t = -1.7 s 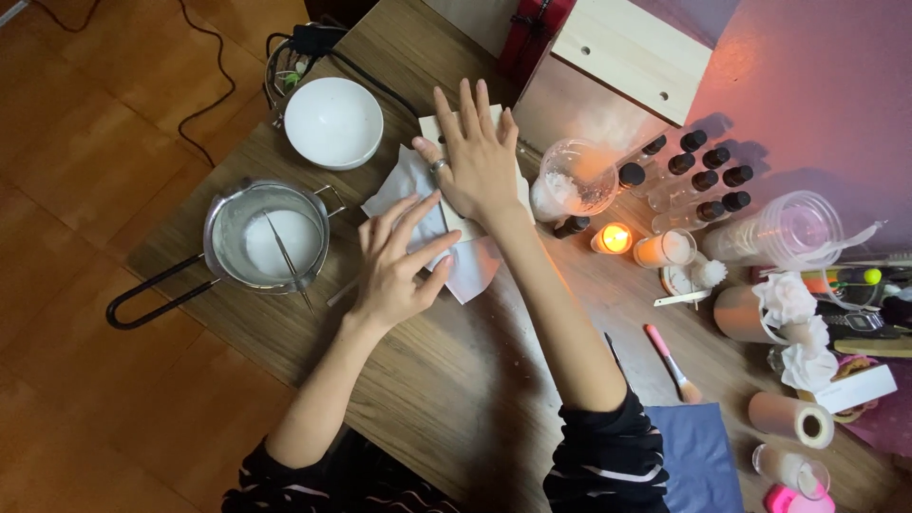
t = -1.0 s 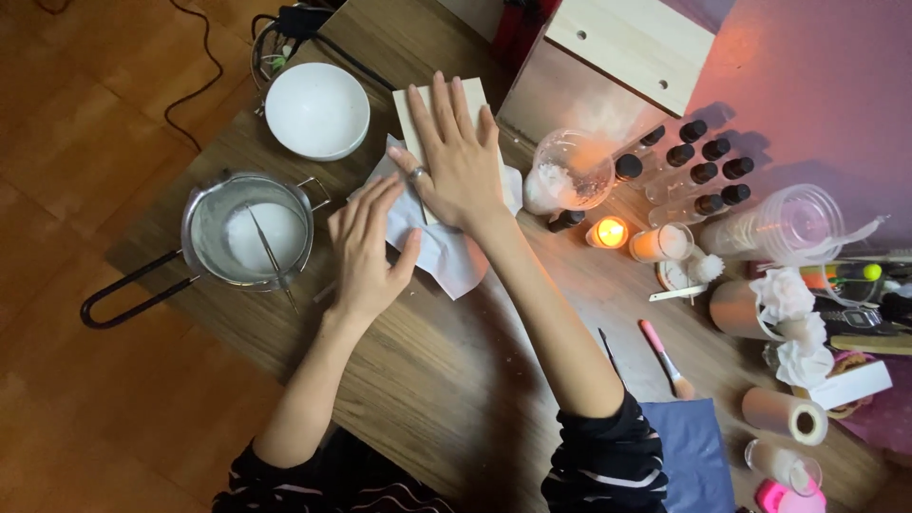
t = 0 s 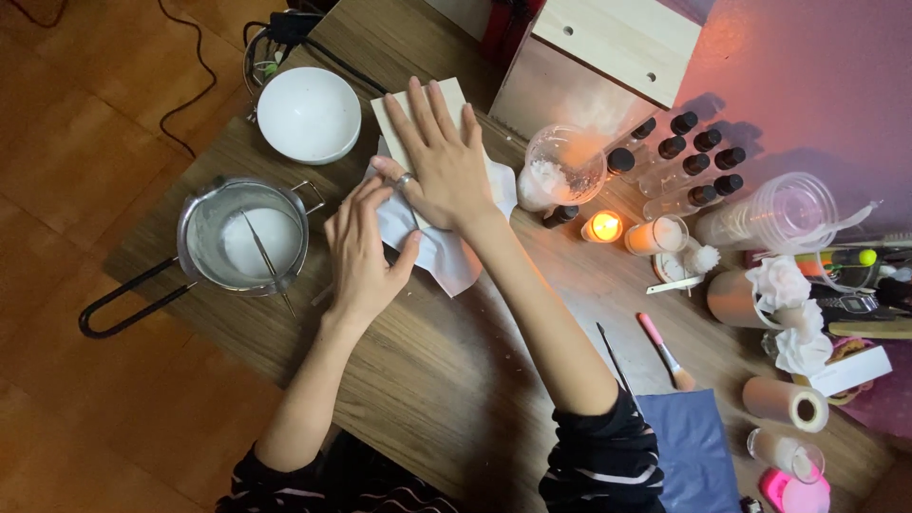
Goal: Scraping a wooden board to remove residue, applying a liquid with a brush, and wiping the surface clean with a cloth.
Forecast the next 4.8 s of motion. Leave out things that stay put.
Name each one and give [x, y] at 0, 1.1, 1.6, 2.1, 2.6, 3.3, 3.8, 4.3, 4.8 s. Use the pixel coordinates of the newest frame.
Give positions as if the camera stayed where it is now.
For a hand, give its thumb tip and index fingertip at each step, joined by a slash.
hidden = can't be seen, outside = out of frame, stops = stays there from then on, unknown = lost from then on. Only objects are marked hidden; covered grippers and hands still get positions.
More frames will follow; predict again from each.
small pale wooden board: [433, 154] [442, 175] [415, 142] [456, 164] [419, 168] [460, 145] [459, 180] [412, 185] [402, 161]
left hand: [416, 234]/[390, 191] [412, 239]/[374, 180] [354, 245]/[380, 227] [358, 275]/[382, 245] [400, 264]/[418, 254] [409, 233]/[392, 198] [401, 250]/[381, 177] [388, 251]/[357, 172] [387, 247]/[348, 172]
right hand: [376, 160]/[388, 96] [379, 190]/[390, 122] [358, 148]/[367, 85] [398, 168]/[410, 105] [360, 180]/[370, 115] [405, 145]/[417, 87] [395, 190]/[406, 127] [354, 200]/[358, 135] [344, 167]/[348, 106]

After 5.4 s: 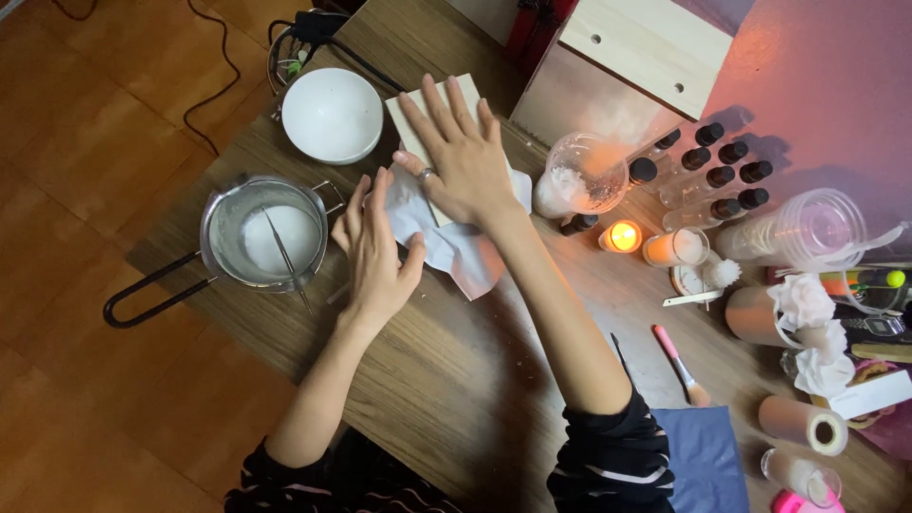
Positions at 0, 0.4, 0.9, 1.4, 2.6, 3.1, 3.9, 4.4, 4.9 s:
small pale wooden board: [450, 150] [471, 160] [450, 186] [443, 155] [446, 179] [474, 149] [451, 205] [462, 163] [481, 199]
left hand: [419, 242]/[383, 175] [418, 242]/[392, 179] [422, 243]/[382, 171] [424, 241]/[384, 173] [416, 236]/[386, 175] [400, 222]/[414, 200] [370, 226]/[406, 228] [409, 238]/[427, 240] [423, 240]/[431, 229]
right hand: [397, 157]/[403, 96] [415, 167]/[421, 106] [409, 184]/[396, 138] [401, 149]/[394, 100] [404, 176]/[393, 128] [432, 141]/[428, 92] [412, 207]/[399, 158] [420, 159]/[412, 113] [430, 199]/[429, 144]

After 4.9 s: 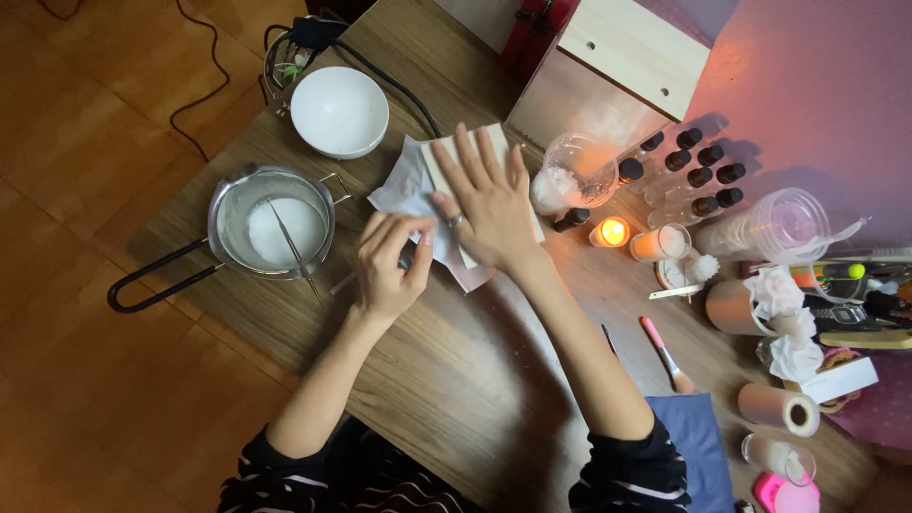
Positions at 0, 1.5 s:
small pale wooden board: [482, 195] [473, 179]
left hand: [430, 230]/[437, 219] [438, 237]/[419, 193]
right hand: [433, 194]/[432, 142] [424, 176]/[429, 123]

